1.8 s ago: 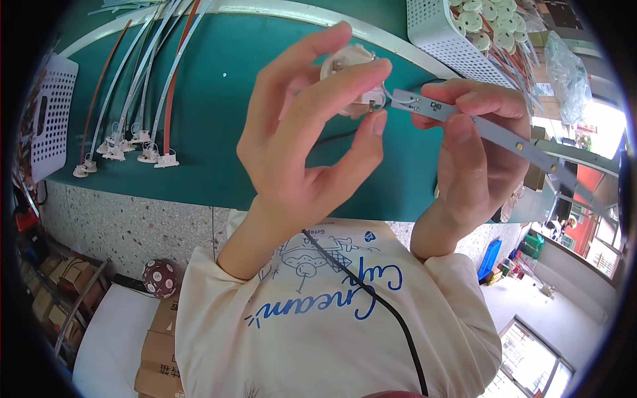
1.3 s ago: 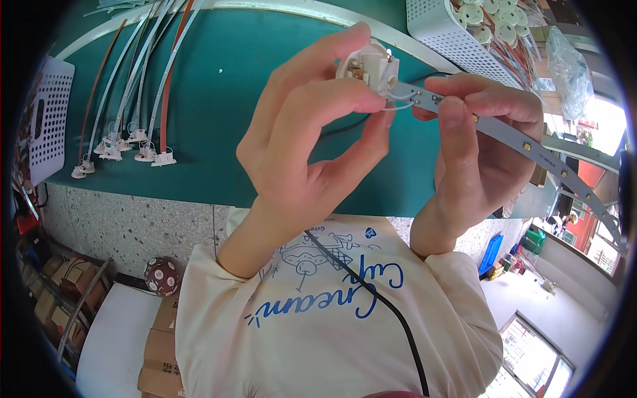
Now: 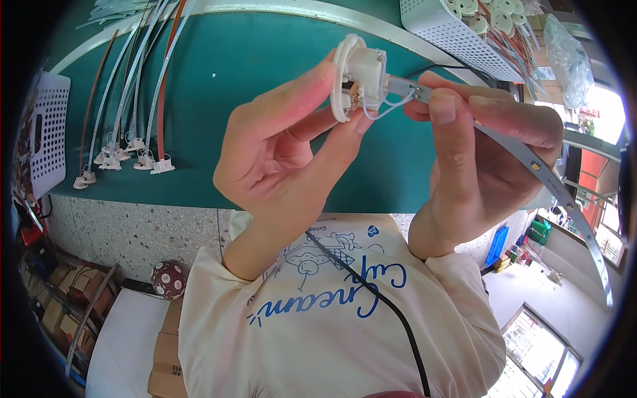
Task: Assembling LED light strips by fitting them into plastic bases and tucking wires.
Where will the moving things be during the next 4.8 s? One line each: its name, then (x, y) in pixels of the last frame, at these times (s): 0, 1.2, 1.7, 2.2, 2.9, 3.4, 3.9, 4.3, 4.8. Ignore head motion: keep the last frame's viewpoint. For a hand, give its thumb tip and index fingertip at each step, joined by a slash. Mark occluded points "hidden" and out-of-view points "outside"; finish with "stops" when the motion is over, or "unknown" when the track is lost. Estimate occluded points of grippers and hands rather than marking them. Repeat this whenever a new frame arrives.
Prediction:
LED strip with round white base: (503, 139) (455, 77) (137, 67) (132, 78) hidden hidden hidden hidden hidden
LED strip with round white base: hidden hidden hidden hidden outside (491, 76) (502, 98) (479, 85) (482, 97)
left hand: (362, 131)/(312, 74) (340, 104)/(299, 42) (133, 164)/(104, 163) (120, 166)/(96, 164) (319, 54)/(308, 6) (320, 74)/(296, 12) (344, 93)/(327, 38) (325, 80)/(278, 20) (323, 92)/(285, 11)
right hand: (446, 104)/(487, 106) (399, 70)/(430, 59) outside outside outside (415, 53)/(407, 32) (424, 71)/(420, 47) (396, 63)/(399, 45) (392, 67)/(390, 53)

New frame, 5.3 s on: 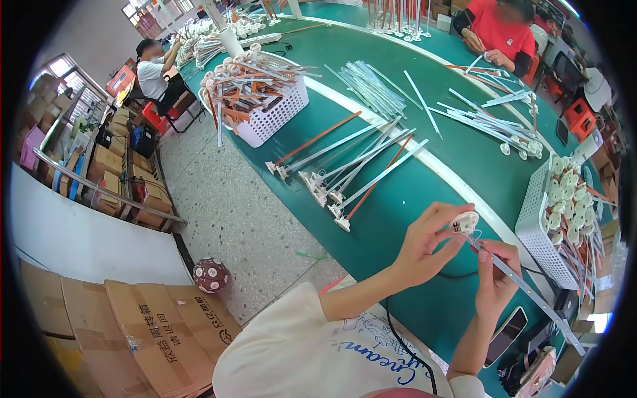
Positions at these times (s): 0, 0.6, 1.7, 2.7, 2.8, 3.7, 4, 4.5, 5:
LED strip with round white base: (518, 281) (512, 269) (516, 270) (517, 266) (519, 266) (511, 268) (508, 265) (508, 264) (515, 241)
left hand: (460, 242)/(469, 207) (459, 233)/(465, 208) (467, 249)/(469, 229) (468, 248)/(468, 230) (467, 244)/(466, 226) (467, 248)/(467, 230) (476, 252)/(475, 224) (465, 241)/(471, 217) (441, 225)/(444, 203)
right hand: (483, 252)/(487, 247) (482, 250)/(488, 240) (497, 258)/(505, 249) (503, 255)/(507, 250) (503, 257)/(508, 251) (493, 254)/(500, 247) (494, 255)/(502, 249) (492, 247)/(500, 240) (464, 218)/(467, 214)

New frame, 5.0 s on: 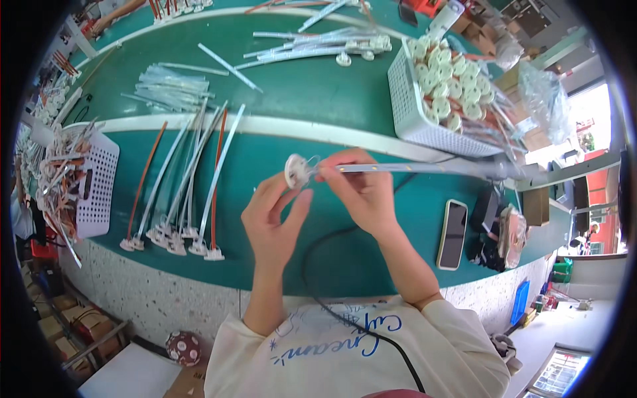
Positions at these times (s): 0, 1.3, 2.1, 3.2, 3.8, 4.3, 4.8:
LED strip with round white base: (408, 167) (191, 148) stops
LED strip with round white base: hidden (376, 11) (464, 166) (468, 191) (461, 196) (458, 189) (429, 168)
left hand: (304, 198)/(291, 173) (198, 213)/(185, 198) (365, 200)/(344, 154) (381, 220)/(372, 185) (374, 217)/(365, 188) (368, 212)/(361, 182) (343, 231)/(317, 181)
right hand: (325, 175)/(327, 167) (372, 9)/(370, 8) (446, 176)/(437, 159) (434, 202)/(453, 191) (422, 203)/(444, 196) (411, 195)/(429, 189) (377, 219)/(382, 201)

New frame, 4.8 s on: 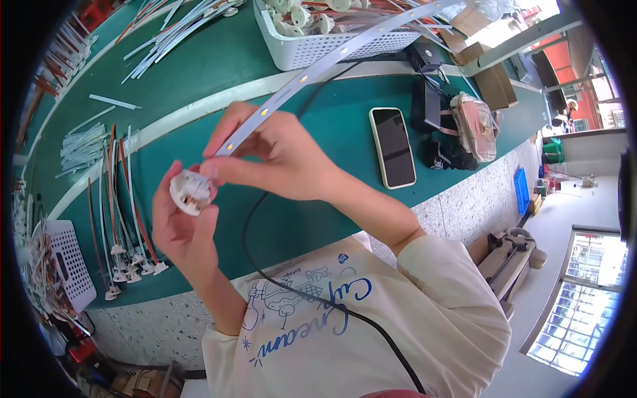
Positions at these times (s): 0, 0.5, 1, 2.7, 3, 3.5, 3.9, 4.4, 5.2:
LED strip with round white base: (294, 87) (107, 213) (117, 206) stops
LED strip with round white base: hidden hidden hidden (265, 100) (262, 100) (272, 114) (280, 123) (273, 124) (266, 118)
left hand: (207, 204)/(169, 168) (123, 273)/(105, 272) (134, 263)/(116, 264) (186, 197)/(137, 175) (193, 192)/(158, 181) (190, 190)/(167, 193) (192, 191)/(157, 192) (180, 205)/(141, 197) (186, 207)/(147, 193)
right hand: (215, 179)/(213, 156) (242, 171)/(240, 157) (205, 41)/(198, 36) (189, 150)/(190, 131) (183, 151)/(188, 132) (188, 176)/(192, 151) (192, 178)/(193, 155) (192, 176)/(193, 153) (186, 171)/(190, 154)

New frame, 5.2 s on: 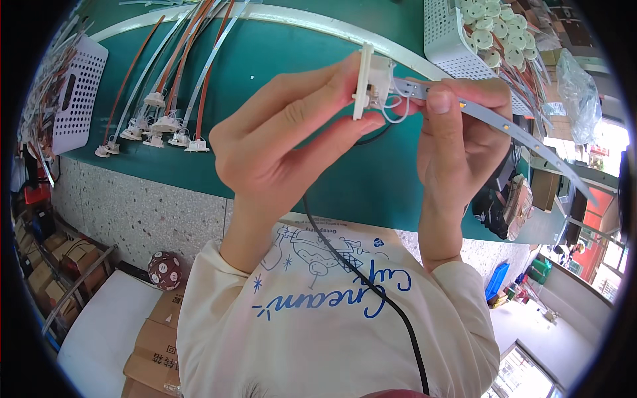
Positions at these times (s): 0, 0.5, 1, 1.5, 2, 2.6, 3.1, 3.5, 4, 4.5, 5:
LED strip with round white base: (483, 114) (458, 87) (168, 62) (162, 62) hidden hidden hidden hidden hidden hidden hidden
LED strip with round white base: hidden hidden hidden (401, 11) (487, 95) (491, 130) (496, 161) (498, 160) (487, 149) (489, 151) (486, 159)
left hand: (355, 115)/(354, 67) (360, 120)/(342, 50) (149, 150)/(124, 143) (148, 137)/(125, 131) (379, 121)/(373, 77) (389, 119)/(380, 74) (389, 124)/(380, 69) (379, 124)/(371, 77) (387, 126)/(359, 68) (386, 126)/(374, 83) (377, 124)/(382, 81)
right hand: (440, 99)/(449, 89) (410, 78)/(423, 71) outside (401, 40)/(408, 42) (465, 97)/(440, 90) (460, 112)/(457, 99) (478, 131)/(483, 115) (483, 121)/(486, 105) (457, 120)/(454, 104) (441, 127)/(452, 111) (438, 128)/(452, 119)

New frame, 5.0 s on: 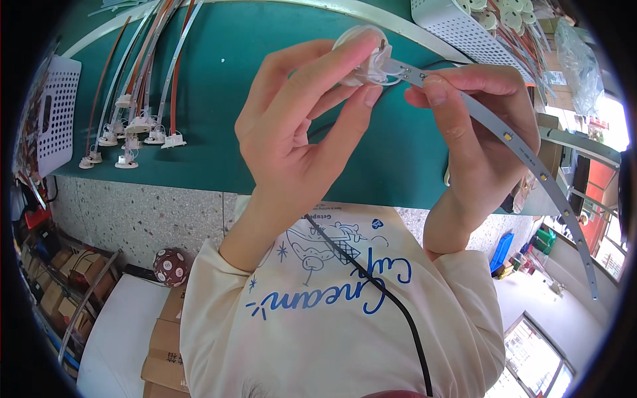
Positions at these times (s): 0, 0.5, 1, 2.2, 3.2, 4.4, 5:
LED strip with round white base: (498, 127) (496, 128) (501, 128) (494, 126) (465, 86) (417, 121) (476, 148)
left hand: (360, 90)/(359, 37) (360, 92)/(356, 42) (366, 89)/(360, 35) (352, 92)/(341, 33) (292, 76)/(268, 35) (252, 82)/(236, 53) (340, 91)/(336, 48)
right hand: (435, 90)/(452, 79) (434, 90)/(451, 80) (445, 92)/(459, 82) (433, 89)/(454, 86) (359, 121)/(362, 92) (473, 327)/(473, 318) (395, 114)/(386, 75)

